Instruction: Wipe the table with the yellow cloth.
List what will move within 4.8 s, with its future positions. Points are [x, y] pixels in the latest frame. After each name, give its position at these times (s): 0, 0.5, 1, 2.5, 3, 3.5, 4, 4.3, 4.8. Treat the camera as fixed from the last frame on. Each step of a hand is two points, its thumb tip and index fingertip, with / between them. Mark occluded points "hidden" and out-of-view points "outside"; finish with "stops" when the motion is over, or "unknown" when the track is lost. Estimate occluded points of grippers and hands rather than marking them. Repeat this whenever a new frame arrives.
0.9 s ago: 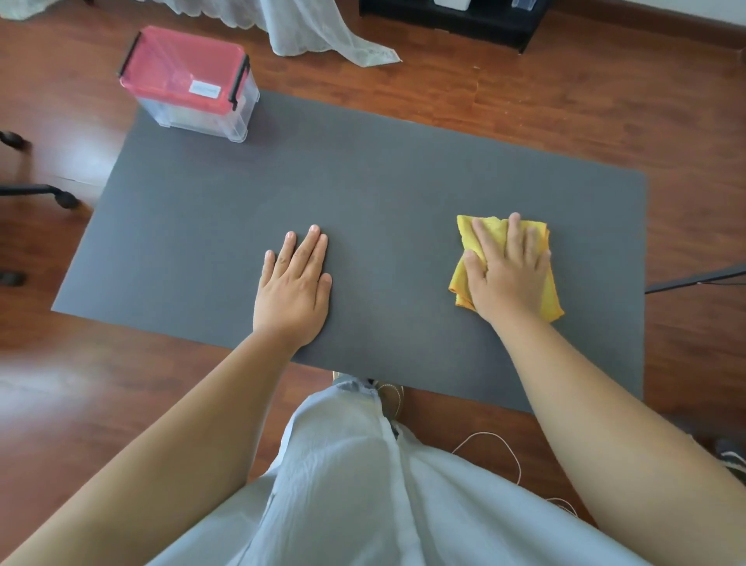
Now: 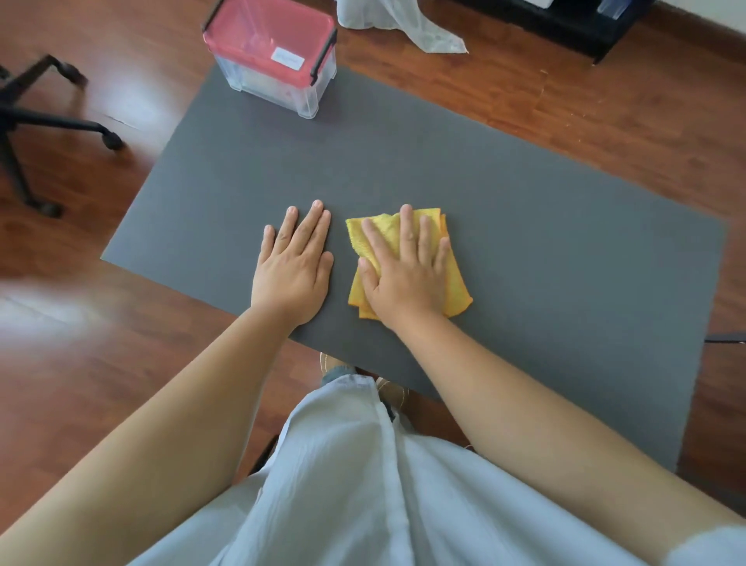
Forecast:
yellow cloth: [406, 264] [416, 248] [407, 264] [416, 216] [358, 223] [380, 195] [383, 238] [282, 220] [457, 268]
left hand: [324, 251]/[321, 213] [309, 239]/[304, 201] [309, 239]/[305, 201] [286, 229]/[281, 189] [269, 222]/[262, 185] [222, 227]/[210, 191] [203, 231]/[192, 195] [205, 232]/[192, 197] [276, 254]/[271, 215]
right hand: [366, 262]/[372, 225] [372, 249]/[380, 211] [364, 268]/[366, 228] [376, 229]/[367, 193] [313, 237]/[307, 195] [333, 195]/[336, 159] [349, 260]/[332, 230] [238, 233]/[231, 197] [414, 268]/[418, 231]

